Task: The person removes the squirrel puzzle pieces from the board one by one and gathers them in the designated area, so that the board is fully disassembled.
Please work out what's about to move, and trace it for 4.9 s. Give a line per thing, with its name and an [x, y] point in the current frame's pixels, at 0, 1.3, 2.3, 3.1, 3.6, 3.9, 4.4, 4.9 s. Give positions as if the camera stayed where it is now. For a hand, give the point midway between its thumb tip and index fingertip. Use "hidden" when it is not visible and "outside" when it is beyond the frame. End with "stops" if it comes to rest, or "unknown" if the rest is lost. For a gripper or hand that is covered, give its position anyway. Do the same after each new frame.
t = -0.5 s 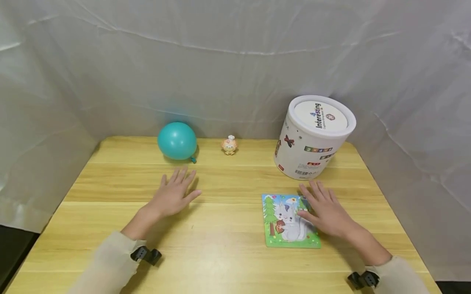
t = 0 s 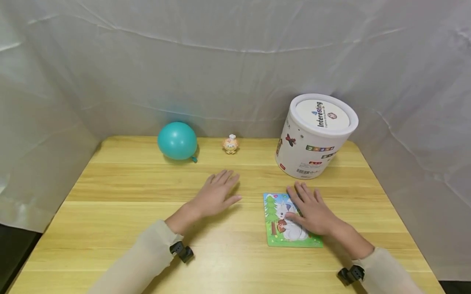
left hand: [241, 185] [271, 202] [272, 201] stops

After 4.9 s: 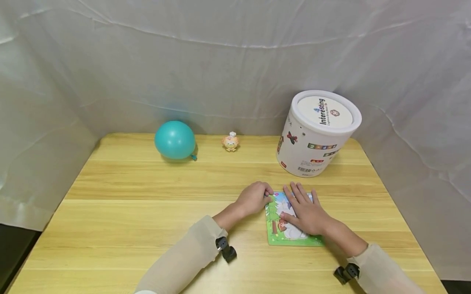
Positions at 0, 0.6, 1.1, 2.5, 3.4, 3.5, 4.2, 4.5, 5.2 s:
puzzle corner piece with green treetop: [274, 200] [274, 200] [274, 200] [274, 200] [274, 200] [274, 200] [274, 198] [272, 193] [252, 190]
left hand: [273, 197] [273, 197] [274, 197] [275, 196] [277, 195] [277, 194] [275, 191] [271, 185] [250, 183]

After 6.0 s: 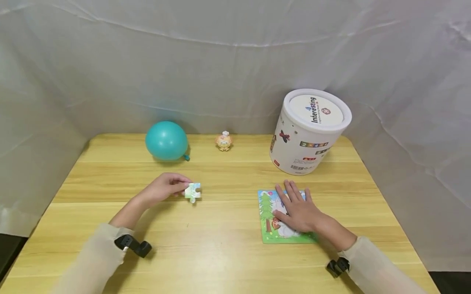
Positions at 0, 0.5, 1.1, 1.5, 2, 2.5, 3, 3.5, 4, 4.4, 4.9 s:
puzzle corner piece with green treetop: [192, 191] [154, 192] [145, 191] stops
left hand: [191, 185] [153, 185] [145, 184] [146, 182] [146, 180] [175, 174] [231, 179] [266, 192] [273, 199] stops

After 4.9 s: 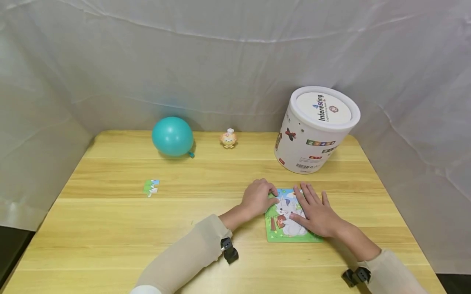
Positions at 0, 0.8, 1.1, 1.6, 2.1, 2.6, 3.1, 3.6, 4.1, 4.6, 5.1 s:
blue and white puzzle edge piece: [286, 196] [287, 197] [288, 196] [289, 196] [281, 190] [258, 187] [226, 184] [191, 186] [172, 187] stops
left hand: [279, 199] [281, 198] [281, 198] [282, 197] [273, 189] [249, 187] [217, 184] [183, 186] [162, 186] [163, 187] [191, 187]

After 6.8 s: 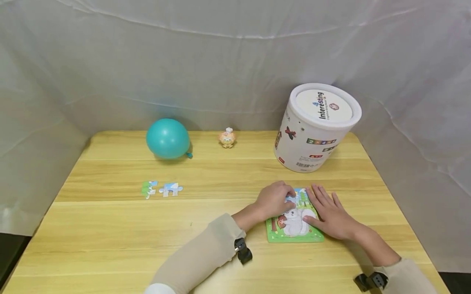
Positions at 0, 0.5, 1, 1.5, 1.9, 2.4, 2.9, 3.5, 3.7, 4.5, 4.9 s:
puzzle corner piece with sky and small trees: [303, 197] [303, 197] [303, 197] [303, 197] [303, 196] [303, 197] [303, 196] [305, 194] [304, 192] [257, 179] [230, 179]
left hand: [296, 201] [297, 203] [298, 202] [298, 201] [299, 203] [299, 202] [300, 203] [300, 200] [300, 198] [254, 184] [227, 184]

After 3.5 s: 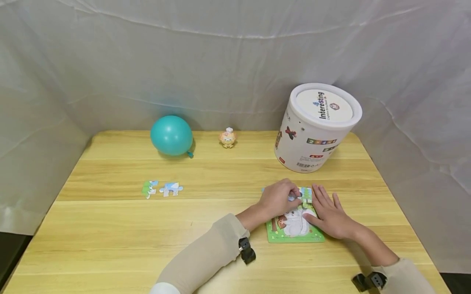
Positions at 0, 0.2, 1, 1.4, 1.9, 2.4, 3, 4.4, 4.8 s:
puzzle corner piece with sky and small trees: [305, 194] [304, 192] [257, 179] [230, 179] [204, 183] [199, 188] stops
left hand: [301, 200] [300, 198] [254, 184] [227, 184] [200, 189] [194, 193] [192, 186] [274, 205] [275, 210]
right hand: [308, 201] [308, 201] [308, 200] [307, 200] [307, 200] [307, 201] [306, 200] [287, 211] unknown

